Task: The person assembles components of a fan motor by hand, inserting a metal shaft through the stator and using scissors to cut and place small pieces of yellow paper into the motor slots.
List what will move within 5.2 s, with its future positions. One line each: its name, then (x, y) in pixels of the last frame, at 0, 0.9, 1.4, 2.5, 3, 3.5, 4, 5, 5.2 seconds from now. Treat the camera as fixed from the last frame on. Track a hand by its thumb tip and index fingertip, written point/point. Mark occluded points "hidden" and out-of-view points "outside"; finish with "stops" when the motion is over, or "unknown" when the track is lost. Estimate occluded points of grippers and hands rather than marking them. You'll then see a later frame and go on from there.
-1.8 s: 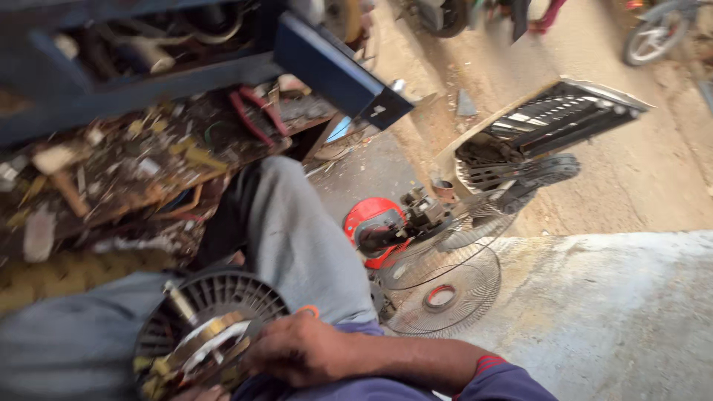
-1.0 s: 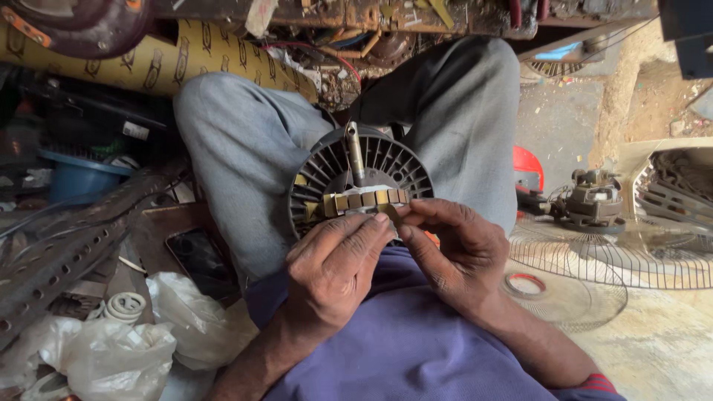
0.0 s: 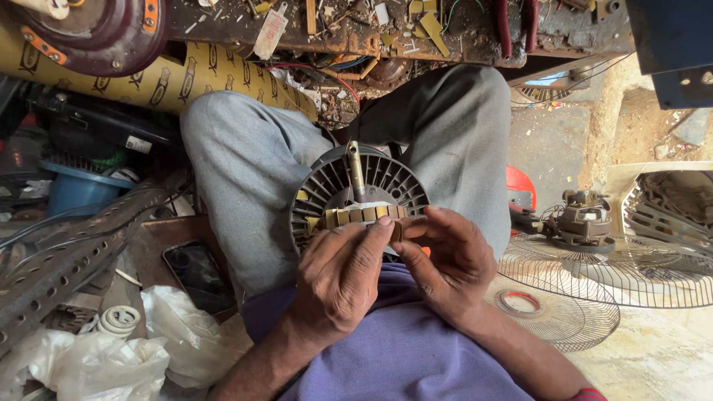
fan motor stator with metal shaft: (363, 215) (357, 227) (364, 222) (391, 208) (378, 230) (358, 228) (355, 224) (342, 238) (346, 238)
left hand: (380, 238)/(381, 213) (379, 239)/(359, 177) (390, 226)/(405, 206) (411, 245)/(392, 242) (407, 295)/(397, 276) (316, 191)/(314, 172) (375, 239)/(367, 179) (332, 262)/(308, 218) (329, 287)/(313, 268)
right hand: (403, 250)/(430, 207) (398, 244)/(405, 190) (406, 250)/(410, 189) (412, 248)/(404, 218) (418, 245)/(401, 221) (401, 236)/(403, 218) (396, 237)/(402, 222) (384, 248)/(389, 223) (418, 258)/(446, 207)

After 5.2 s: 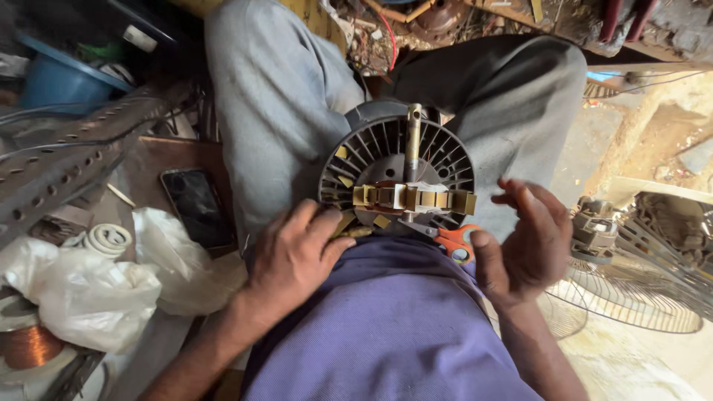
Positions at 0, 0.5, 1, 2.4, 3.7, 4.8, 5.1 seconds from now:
fan motor stator with metal shaft: (410, 198) (410, 198) (410, 198) (398, 185) (435, 180) (447, 194) (445, 197)
small yellow paper strip: (343, 224) (395, 261) (406, 232) (409, 195) (428, 183) (463, 181) (462, 184)
left hand: (353, 248)/(341, 226) (387, 285)/(390, 266) (391, 242)/(380, 224) (397, 208)/(399, 188) (411, 181)/(431, 118) (448, 209)/(446, 196) (433, 224)/(419, 215)
right hand: (478, 235)/(522, 189) (409, 265)/(401, 253) (427, 246)/(431, 232) (418, 217)/(435, 191) (419, 215)/(434, 163) (423, 221)/(432, 163) (422, 223)/(431, 167)

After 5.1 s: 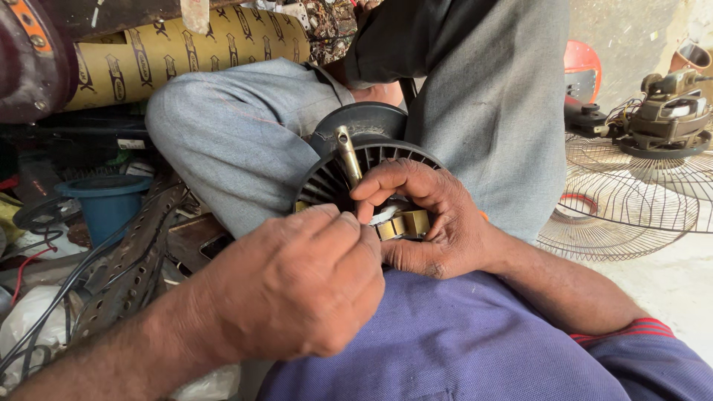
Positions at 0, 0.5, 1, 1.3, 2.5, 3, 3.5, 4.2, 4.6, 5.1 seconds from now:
fan motor stator with metal shaft: (385, 224) (369, 242) (350, 226) (358, 234) (352, 235) (372, 246) (373, 241) (359, 246) (344, 268) (348, 265)
small yellow paper strip: (362, 243) (347, 266) hidden hidden hidden hidden hidden hidden hidden hidden
thin copper wire: hidden hidden hidden hidden hidden (246, 148) (246, 148) (315, 186) (352, 206) (363, 196)
left hand: (363, 280)/(343, 275) (326, 271)/(351, 225) (357, 266)/(339, 242) (351, 271)/(344, 256) (361, 254)/(340, 252) (324, 263)/(311, 250) (323, 254)/(315, 247) (333, 279)/(307, 252) (335, 285)/(313, 298) (344, 283)/(324, 289)
right hand: (375, 255)/(362, 191) (379, 266)/(365, 197) (373, 266)/(364, 242) (384, 261)/(389, 234) (389, 243)/(387, 220) (418, 244)/(413, 227) (416, 250)/(414, 229) (444, 236)/(420, 205) (344, 253)/(316, 244) (344, 226)/(349, 213)

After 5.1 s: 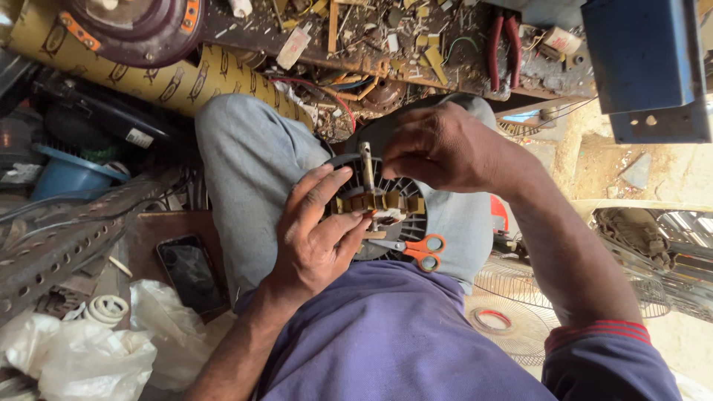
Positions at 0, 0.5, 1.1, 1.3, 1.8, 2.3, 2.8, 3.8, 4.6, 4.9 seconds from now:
thin copper wire: (381, 182) (373, 151) (378, 163) (381, 180) (395, 196) (388, 165) (381, 135) hidden (382, 174) (371, 169)
left hand: (369, 219)/(356, 215) (379, 174)/(370, 170) (367, 232)/(364, 183) (375, 232)/(372, 204) (373, 223)/(380, 204) (384, 230)/(382, 222) (395, 141)/(371, 134) (385, 223)/(382, 218) (383, 226)/(385, 208) (371, 223)/(373, 173)
right hand: (386, 168)/(389, 163) (380, 138)/(383, 130) (402, 215)/(377, 181) (408, 211)/(383, 184) (405, 210)/(391, 192) (437, 228)/(433, 225) (393, 132)/(399, 126) (375, 160)/(376, 156) (391, 173)/(387, 169) (389, 160)/(384, 155)

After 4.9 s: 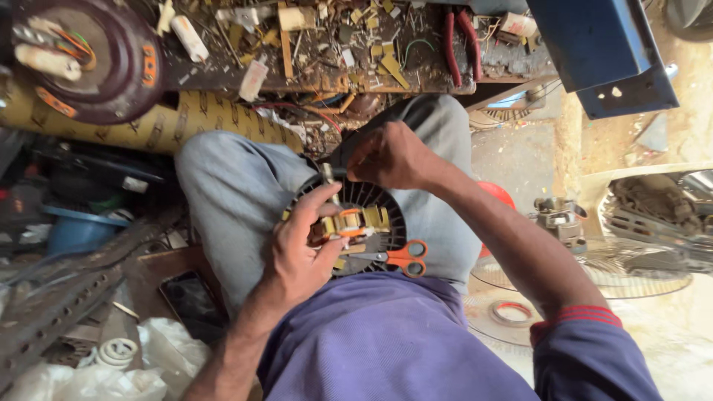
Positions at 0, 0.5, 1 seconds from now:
thin copper wire: (346, 184) (367, 163) (368, 242)
left hand: (346, 239)/(336, 190) (340, 161)/(333, 157) (368, 268)/(361, 262)
right hand: (356, 173)/(351, 169) (382, 152)/(384, 148) (392, 240)/(390, 228)

